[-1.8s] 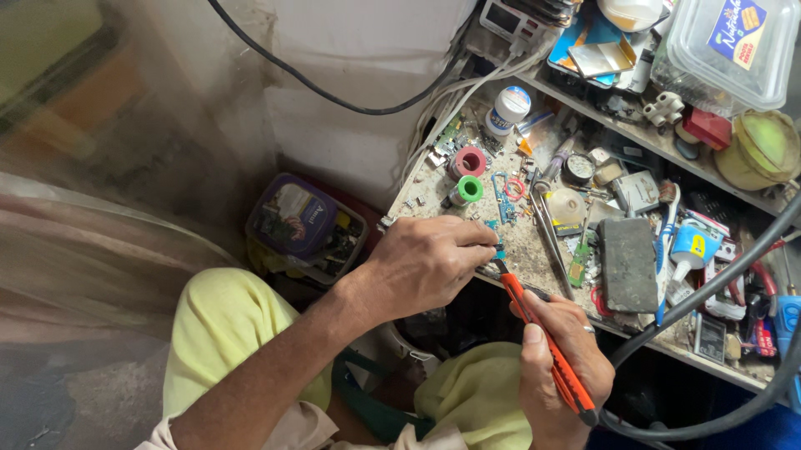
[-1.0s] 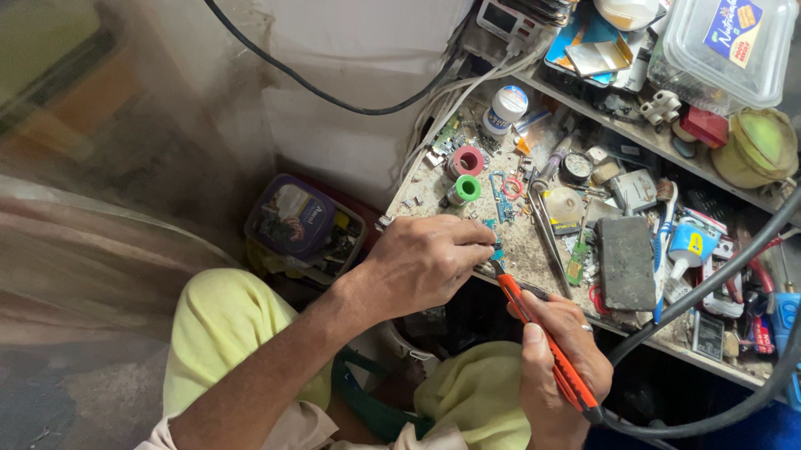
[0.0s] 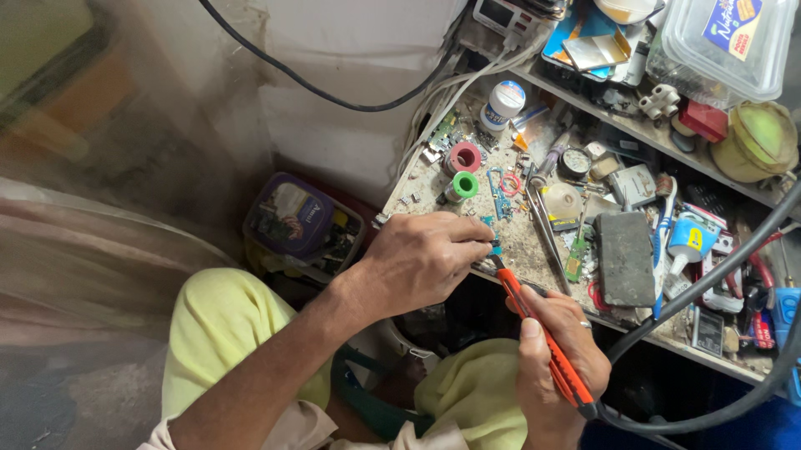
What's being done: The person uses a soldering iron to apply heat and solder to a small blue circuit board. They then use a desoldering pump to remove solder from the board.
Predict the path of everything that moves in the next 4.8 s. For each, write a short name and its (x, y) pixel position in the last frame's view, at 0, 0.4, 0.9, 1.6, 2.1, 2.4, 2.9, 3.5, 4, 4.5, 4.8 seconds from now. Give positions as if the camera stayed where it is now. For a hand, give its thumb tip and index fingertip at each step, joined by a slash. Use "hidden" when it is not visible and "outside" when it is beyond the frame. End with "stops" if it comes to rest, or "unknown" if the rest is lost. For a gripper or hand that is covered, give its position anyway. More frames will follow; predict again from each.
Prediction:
orange utility knife: (546, 337) (545, 337) (546, 338) (544, 338) (546, 337) (546, 338) (543, 337) (542, 338) (542, 338) (546, 341) (567, 336)
left hand: (472, 259)/(486, 247) (473, 259)/(486, 247) (473, 260)/(486, 248) (471, 259)/(486, 249) (471, 259)/(486, 249) (471, 258)/(486, 248) (470, 261)/(485, 248) (468, 262)/(484, 249) (467, 260)/(483, 249) (470, 261)/(485, 251) (472, 242)/(502, 222)
right hand: (529, 322)/(530, 290) (529, 321)/(529, 290) (529, 323)/(530, 288) (529, 323)/(528, 289) (529, 322)/(529, 292) (528, 321)/(528, 292) (525, 323)/(527, 291) (526, 324)/(524, 290) (524, 321)/(526, 293) (529, 326)/(530, 295) (559, 333)/(568, 290)

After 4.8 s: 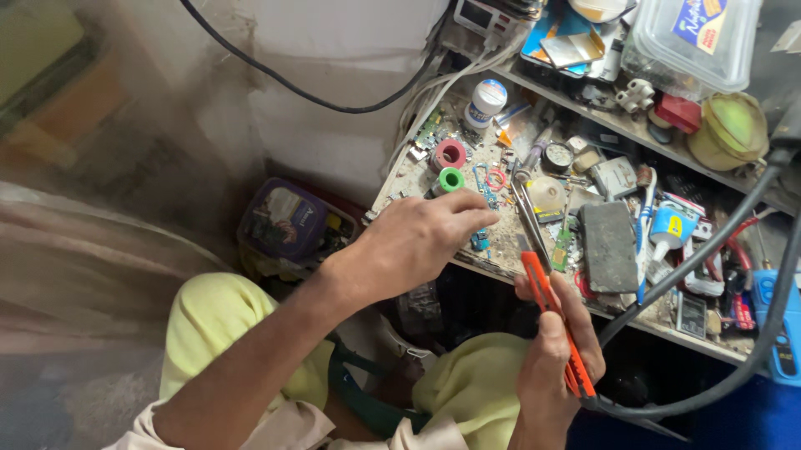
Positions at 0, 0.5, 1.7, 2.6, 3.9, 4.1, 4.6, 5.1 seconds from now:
orange utility knife: (557, 323) (546, 318) (537, 315) stops
left hand: (462, 234)/(490, 214) (477, 241)/(482, 217) (481, 237)/(476, 225) stops
right hand: (549, 320)/(557, 279) (527, 286)/(537, 261) (517, 282)/(522, 254) stops

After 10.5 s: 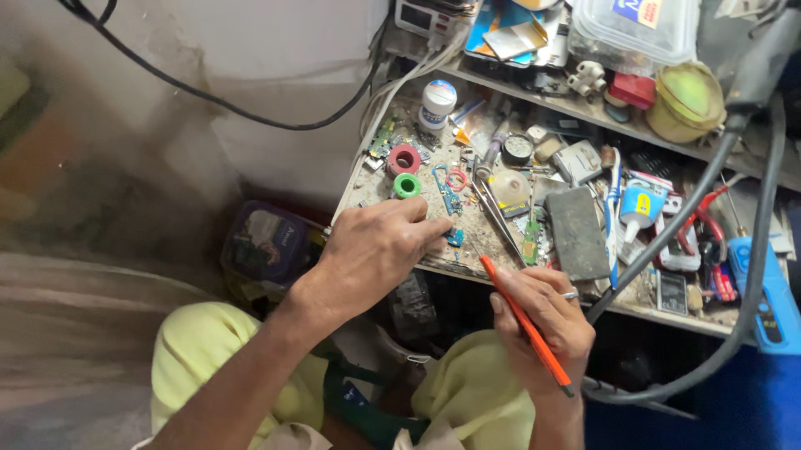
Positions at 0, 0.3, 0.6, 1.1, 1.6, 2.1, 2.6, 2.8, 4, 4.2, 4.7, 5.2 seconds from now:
right hand: (497, 294)/(502, 269) (488, 291)/(491, 270) (488, 292)/(490, 271) (486, 294)/(487, 273) (489, 291)/(490, 273) (487, 293)/(485, 273) (487, 290)/(487, 271) (487, 291)/(486, 273) (487, 290)/(486, 272) (491, 289)/(490, 271) stops

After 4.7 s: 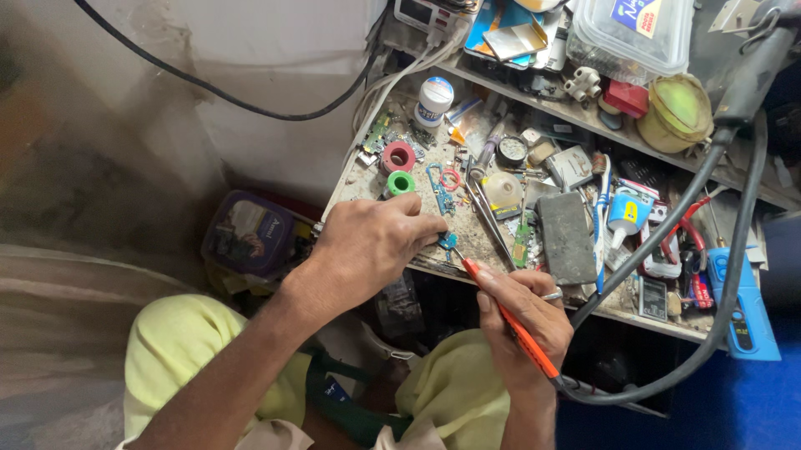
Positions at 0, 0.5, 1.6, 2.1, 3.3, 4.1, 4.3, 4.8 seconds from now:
orange utility knife: (511, 321) (512, 320) (514, 319) (513, 318) (528, 315) (526, 319) (526, 321) (529, 298)
small blue circuit board: (447, 240) (448, 241) (448, 241) (447, 242) (438, 233) (425, 229) stops
left hand: (433, 240)/(443, 226) (435, 244)/(443, 229) (432, 243)/(444, 230) (431, 242)/(443, 229) (448, 249)/(418, 220) (330, 290)/(316, 300) (330, 309)/(314, 320) (394, 307)/(405, 292)
right hand: (481, 289)/(481, 272) (483, 288)/(485, 271) (485, 288)/(486, 272) (485, 285)/(485, 270) (505, 286)/(512, 265) (499, 287)/(509, 273) (506, 299)/(511, 275) (507, 282)/(517, 271)

